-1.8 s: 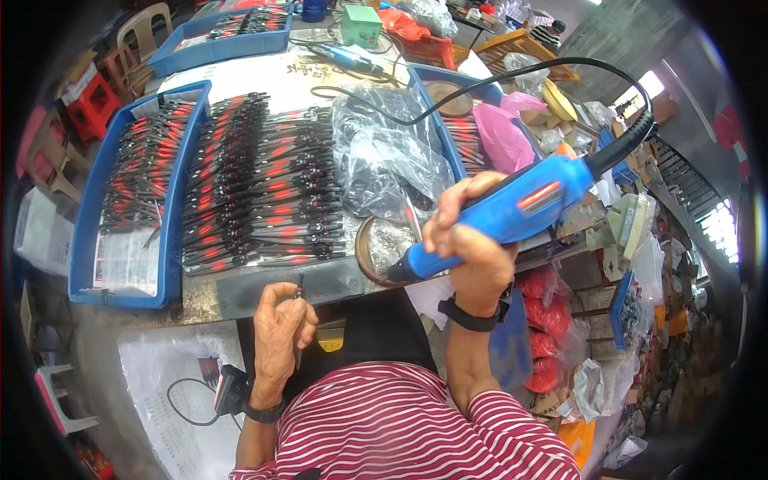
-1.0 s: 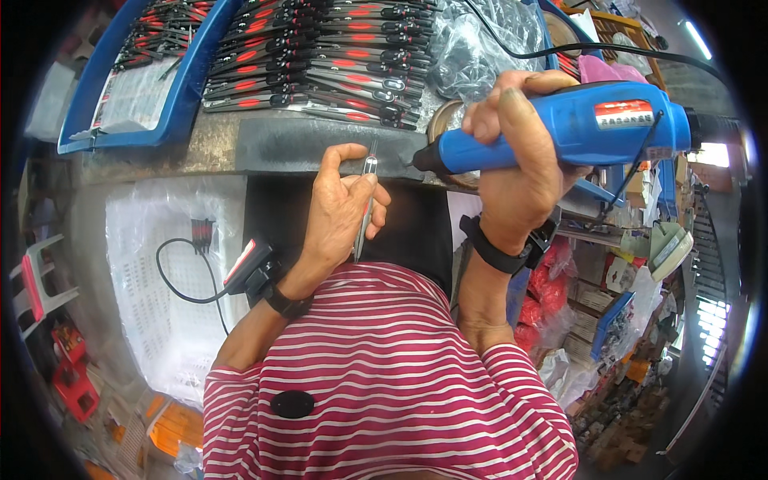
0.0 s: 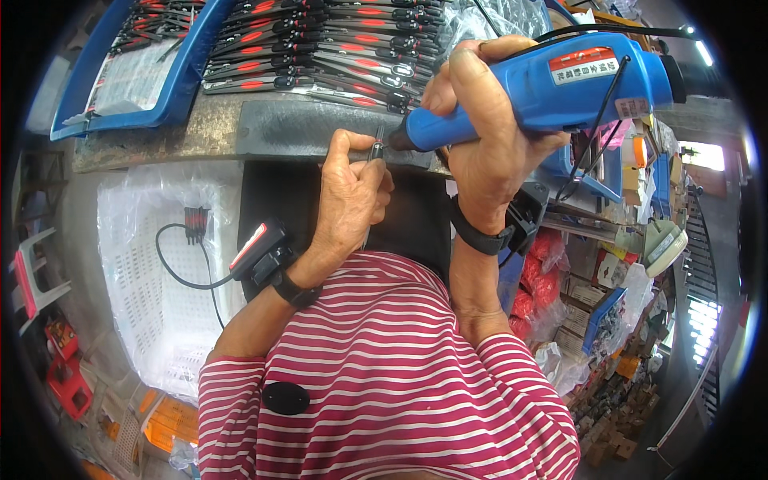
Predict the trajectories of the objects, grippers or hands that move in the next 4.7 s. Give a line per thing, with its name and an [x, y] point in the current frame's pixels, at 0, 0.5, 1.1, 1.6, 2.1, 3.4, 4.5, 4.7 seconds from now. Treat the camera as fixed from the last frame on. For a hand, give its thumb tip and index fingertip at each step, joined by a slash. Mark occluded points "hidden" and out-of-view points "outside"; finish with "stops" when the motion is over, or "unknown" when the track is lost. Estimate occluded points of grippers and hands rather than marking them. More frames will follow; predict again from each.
blue electric screwdriver: [542, 90] [536, 90] [517, 63] [499, 53] [522, 70] [469, 41] [559, 123] [559, 127]
left hand: [384, 163]/[371, 145] [385, 161]/[372, 146] [383, 160]/[371, 147] [382, 161]/[371, 146] [381, 161]/[371, 146] [382, 158]/[372, 143] [259, 75]/[258, 64] [261, 40]/[259, 27]
right hand: [459, 68]/[477, 34] [439, 80]/[437, 51] [422, 74]/[417, 56] [420, 62]/[429, 50] [429, 59]/[421, 44] [379, 61]/[389, 56] [506, 91]/[520, 72] [502, 103]/[516, 84]

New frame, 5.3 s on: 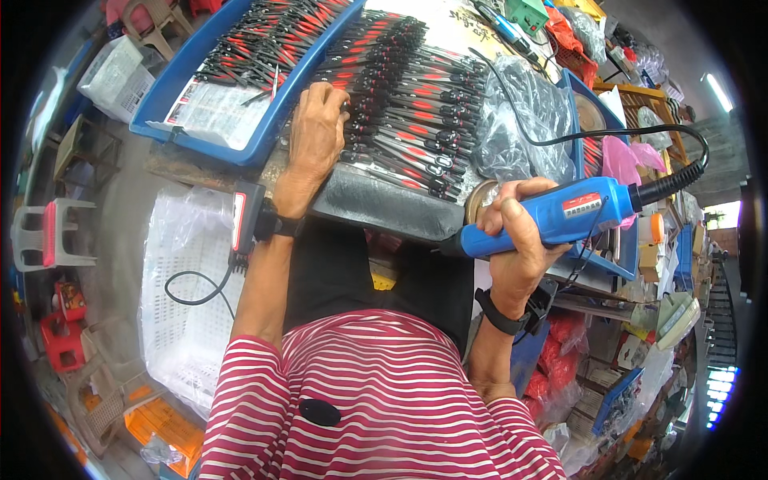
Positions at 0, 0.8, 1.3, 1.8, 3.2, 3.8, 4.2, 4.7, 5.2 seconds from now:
blue electric screwdriver: [552, 217] [551, 200] [542, 188] [538, 185] [524, 176] [531, 182] [519, 180] [516, 180] [509, 178]
left hand: [341, 112]/[345, 93] [419, 236]/[412, 226] [416, 233]/[413, 219] stops
right hand: [509, 203]/[521, 184] [517, 173]/[525, 161] [486, 168]/[499, 147] [484, 168]/[495, 151] [456, 177]/[450, 166] [458, 181]/[463, 153] [455, 177]/[455, 151] [454, 179]/[452, 151] [443, 166]/[434, 169]

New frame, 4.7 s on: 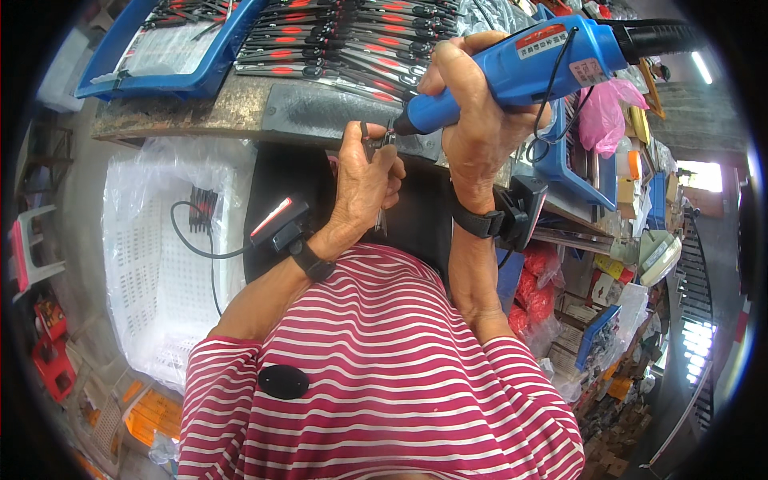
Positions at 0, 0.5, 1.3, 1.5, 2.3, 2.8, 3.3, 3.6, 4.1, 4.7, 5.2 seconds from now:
blue electric screwdriver: [514, 72] [508, 66] [477, 54] [469, 40] [420, 136] [434, 129] [432, 134] [431, 159] [448, 154] stops
black and red drawing compass: [368, 151] [369, 152] [368, 152] [367, 150] [336, 134] [338, 155] [332, 149] [347, 156] [146, 231] [193, 202] [195, 200]
black and red drawing compass: [385, 178] [385, 179] [384, 183] [382, 179] [361, 143] [371, 145] [366, 150] [374, 161] [150, 213] [189, 203] [194, 201]
left hand: [399, 142]/[383, 135] [396, 147]/[383, 134] [394, 150]/[380, 133] [395, 147]/[382, 130] [373, 115]/[360, 105] [380, 157]/[363, 117] [371, 162]/[329, 90] [353, 146]/[352, 127] [126, 220]/[133, 214] [181, 216]/[181, 211] [190, 209]/[187, 209]
right hand: [440, 73]/[441, 38] [430, 54]/[420, 58] [397, 57]/[414, 53] [397, 43]/[425, 38] [379, 174]/[387, 143] [391, 173]/[394, 152] [388, 179]/[393, 159] [387, 198]/[391, 166] [414, 179]/[419, 143] [424, 182]/[434, 144] [427, 180]/[439, 147]

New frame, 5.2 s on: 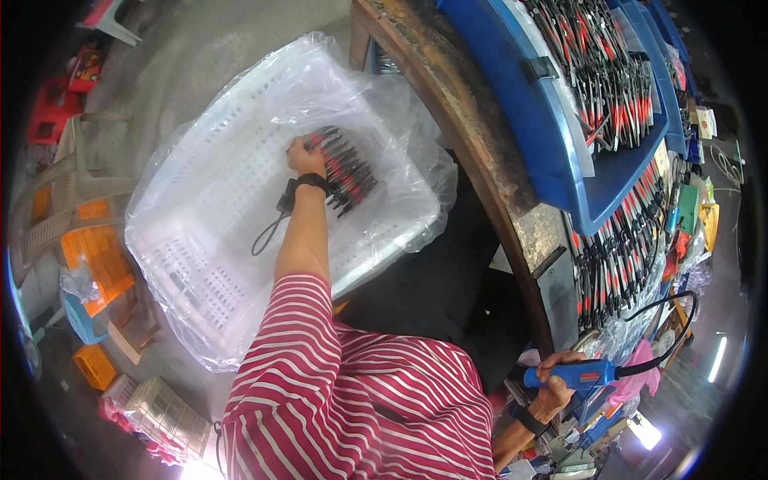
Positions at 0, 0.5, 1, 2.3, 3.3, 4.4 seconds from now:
blue electric screwdriver: [572, 376] [571, 372] [572, 370] [573, 368] [604, 406] [620, 409]
left hand: [310, 141]/[307, 137] [295, 149]/[295, 148] [294, 160]/[285, 156] [288, 161]/[286, 158] [418, 192]/[425, 171] [617, 254]/[635, 262]
right hand: [553, 379]/[567, 357] [552, 376]/[566, 355] [554, 374]/[569, 353] [555, 372]/[570, 348] [593, 410]/[607, 388] [612, 399]/[626, 387]

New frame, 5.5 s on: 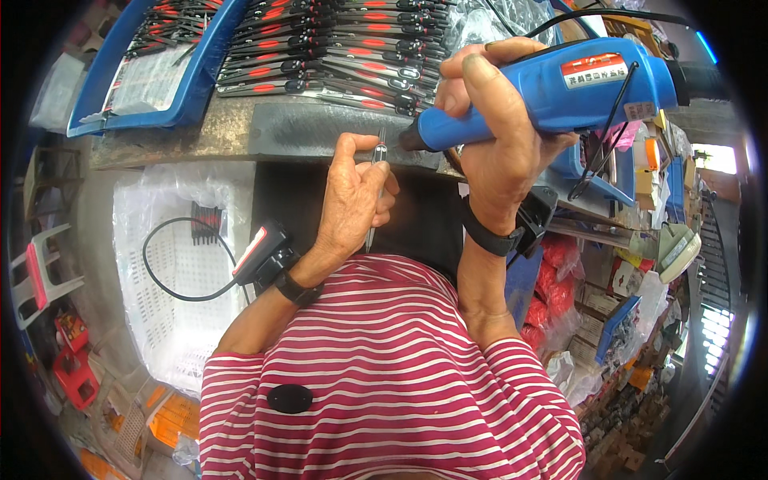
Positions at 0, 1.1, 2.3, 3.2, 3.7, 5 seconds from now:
blue electric screwdriver: [550, 94] [533, 84] [517, 77] [504, 64] [469, 50] [570, 141]
left hand: [387, 164]/[380, 144] [390, 166]/[381, 146] [388, 163]/[379, 144] [389, 165]/[380, 146] [388, 163]/[379, 144] [284, 76]/[285, 51]
right hand: [470, 70]/[479, 48] [464, 91]/[451, 51] [414, 86]/[410, 70] [395, 73]/[393, 68] [381, 63]/[384, 65] [528, 126]/[536, 88]

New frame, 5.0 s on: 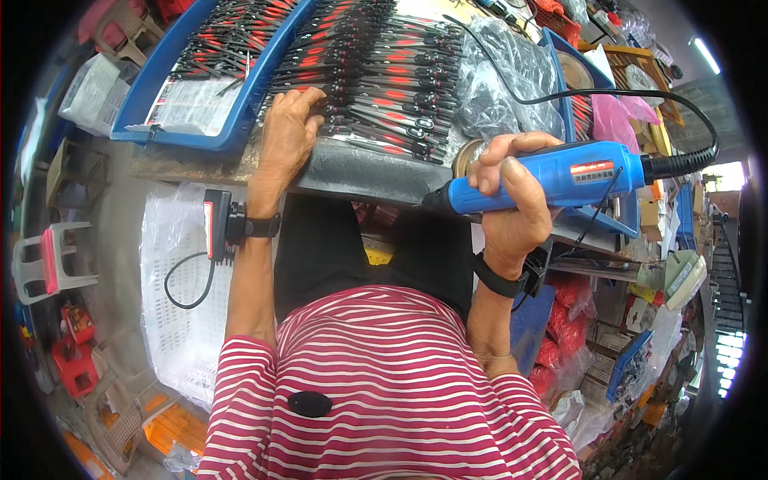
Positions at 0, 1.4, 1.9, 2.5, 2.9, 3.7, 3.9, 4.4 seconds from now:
blue electric screwdriver: [552, 178] [526, 144] [522, 138] [512, 136] [499, 126] [492, 114] [507, 123] [496, 120]
left hand: [317, 118]/[319, 96] [399, 196]/[394, 180] stops
right hand: [516, 168]/[523, 135] [462, 130]/[473, 104] [458, 126]/[468, 102] [450, 127]/[462, 100] [444, 134]/[419, 123] [423, 125]/[422, 114] [432, 132]/[431, 108] [425, 124]/[402, 116]

